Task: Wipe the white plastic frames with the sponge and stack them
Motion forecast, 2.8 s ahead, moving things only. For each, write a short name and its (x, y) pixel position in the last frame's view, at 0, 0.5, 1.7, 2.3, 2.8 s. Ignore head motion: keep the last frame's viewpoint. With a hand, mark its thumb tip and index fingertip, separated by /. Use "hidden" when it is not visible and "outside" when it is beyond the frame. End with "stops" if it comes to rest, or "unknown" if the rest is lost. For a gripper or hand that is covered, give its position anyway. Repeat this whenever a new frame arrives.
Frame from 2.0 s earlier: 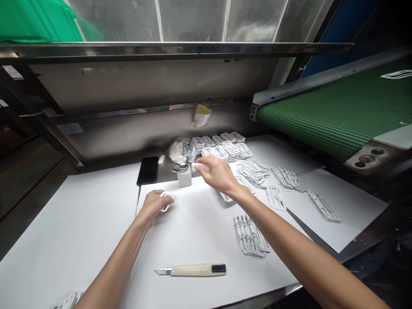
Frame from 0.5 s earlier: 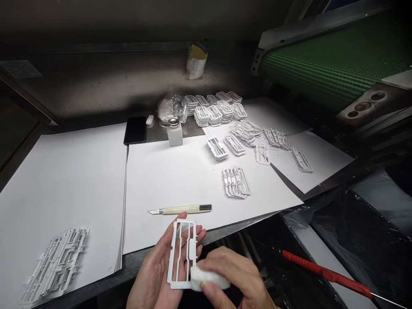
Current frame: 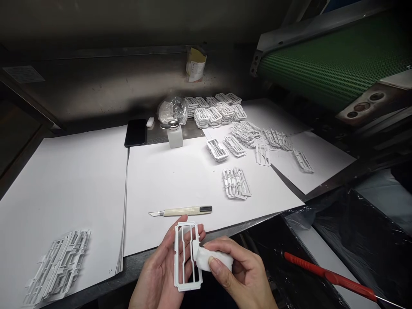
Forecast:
white sponge: (212, 259) (211, 271) (225, 259) (214, 252) (209, 248)
white plastic frame: (187, 256) (190, 262) (186, 271) (185, 273) (175, 266)
left hand: (180, 232)/(185, 216) (179, 230)/(182, 217) (182, 233)/(198, 226) (180, 236)/(192, 226) (181, 239)/(185, 224)
right hand: (210, 259)/(203, 250) (207, 273)/(199, 259) (224, 261)/(216, 250) (215, 261)/(206, 246) (208, 247)/(201, 238)

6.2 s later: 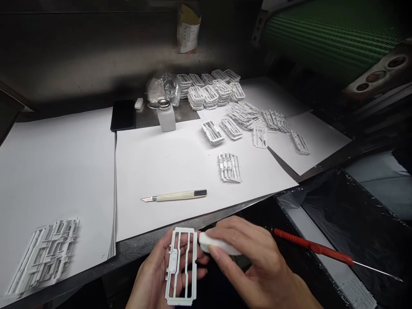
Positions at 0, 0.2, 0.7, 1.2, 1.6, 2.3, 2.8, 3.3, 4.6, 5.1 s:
white sponge: (216, 244) (198, 275) (196, 250) (189, 228) (183, 281) (182, 266) (212, 237) (193, 241) hidden (212, 251)
white plastic frame: (182, 265) (177, 258) (177, 258) (179, 253) (172, 249) (171, 251) (174, 275) (179, 275) (32, 303) hidden
left hand: (179, 232)/(195, 235) (171, 229)/(187, 224) (169, 222)/(191, 226) (169, 220)/(182, 222) (164, 221)/(186, 219) (163, 221)/(180, 218) (177, 224)/(176, 234) (169, 224)/(179, 230) (37, 241)/(42, 231) unknown
right hand: (214, 246)/(203, 237) (202, 276)/(191, 269) (206, 262)/(193, 250) (202, 242)/(190, 231) (193, 284)/(182, 278) (182, 261)/(168, 257) (211, 238)/(203, 226) (197, 245)/(186, 234) unknown

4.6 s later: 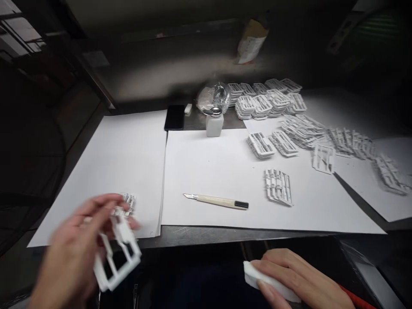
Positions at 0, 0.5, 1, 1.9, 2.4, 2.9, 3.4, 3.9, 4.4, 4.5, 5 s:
white sponge: hidden (265, 271) (301, 274) (372, 272) (279, 233) (291, 247) (267, 257) (250, 282) (252, 239) (248, 243) (262, 275)
white plastic frame: hidden hidden hidden (280, 259) (241, 260) (231, 263) (227, 252) (224, 248) stops
white plastic frame: hidden hidden hidden (277, 261) (239, 262) (230, 267) (226, 260) (223, 256) stops

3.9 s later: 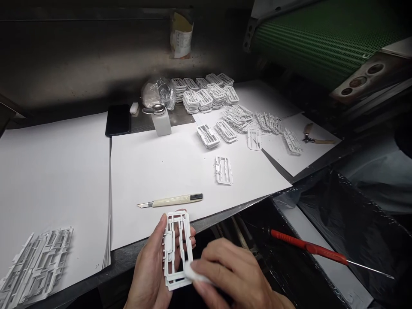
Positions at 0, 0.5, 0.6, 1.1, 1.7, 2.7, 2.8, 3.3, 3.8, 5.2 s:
white sponge: (196, 273) (197, 229) (194, 235) (202, 263) (191, 258) (200, 256) (192, 263) (192, 239) (193, 258) (197, 237)
white plastic frame: (178, 246) (182, 247) (180, 246) (180, 245) (181, 249) (174, 249) (174, 249) (179, 258) (178, 234) (180, 243)
white plastic frame: (178, 255) (181, 256) (179, 255) (179, 254) (179, 258) (161, 241) (161, 240) (168, 264) (162, 249) (162, 261)
left hand: (173, 218)/(187, 220) (172, 220)/(181, 214) (172, 220)/(181, 214) (171, 220)/(180, 207) (171, 220)/(180, 209) (169, 215)/(171, 208) (169, 215)/(171, 209) (173, 217)/(172, 214) (166, 209)/(164, 206) (166, 226)/(169, 207)
right hand: (205, 278)/(194, 269) (204, 241)/(193, 230) (202, 246)/(192, 236) (205, 266)/(191, 257) (195, 261)/(183, 251) (201, 260)/(189, 252) (198, 265)/(186, 257) (196, 241)/(186, 231) (198, 261)/(188, 250) (199, 242)/(189, 233)

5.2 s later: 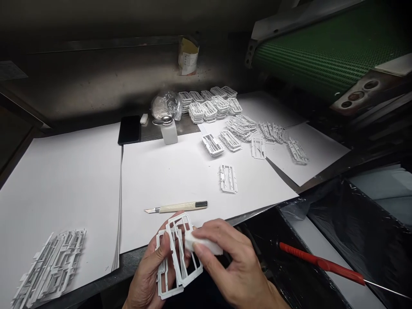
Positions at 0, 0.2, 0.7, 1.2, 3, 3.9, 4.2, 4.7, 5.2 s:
white sponge: (202, 243) (212, 240) (205, 234) (212, 217) hidden (211, 249) (207, 250) (189, 284) (188, 275)
white plastic frame: (185, 249) (183, 250) (186, 254) (189, 256) (83, 202) (100, 212) stops
white plastic frame: (168, 266) (166, 267) (168, 271) (170, 270) hidden (168, 255) stops
left hand: (172, 231)/(175, 213) (171, 232)/(175, 215) (174, 236)/(178, 219) (177, 232)/(181, 215) (109, 196)/(99, 192) (162, 221)/(179, 216) (161, 222)/(176, 215) (160, 222)/(174, 214) (159, 222)/(172, 214)
right hand: (204, 248)/(194, 239) (209, 241)/(202, 233) (204, 230)/(194, 224) (210, 218)/(204, 209) unknown

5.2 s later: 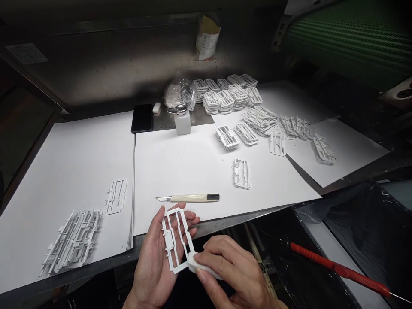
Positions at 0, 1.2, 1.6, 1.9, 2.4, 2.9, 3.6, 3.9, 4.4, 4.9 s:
white sponge: (202, 265) (211, 237) (229, 213) (221, 235) (200, 252) (180, 277) (216, 253) (208, 257) (214, 244) (226, 234)
white plastic frame: (178, 240) (186, 245) (182, 250) (178, 253) (180, 254) (188, 244) (178, 256) (176, 249) (173, 236) (175, 232)
left hand: (172, 211)/(184, 205) (174, 211)/(190, 208) (178, 211)/(183, 226) (176, 212)/(177, 223) (178, 212)/(178, 225) (181, 214)/(195, 209) (178, 213)/(183, 221) (178, 212)/(182, 215) (173, 212)/(178, 203) (188, 225)/(193, 215)
right hand: (203, 266)/(193, 259) (211, 241)/(200, 234) (225, 215)/(219, 205) (219, 238)/(211, 228) (203, 253)/(192, 246) (187, 286)/(176, 277) (214, 254)/(206, 244) (208, 261)/(198, 251) (214, 244)/(207, 235) (225, 233)/(220, 223)

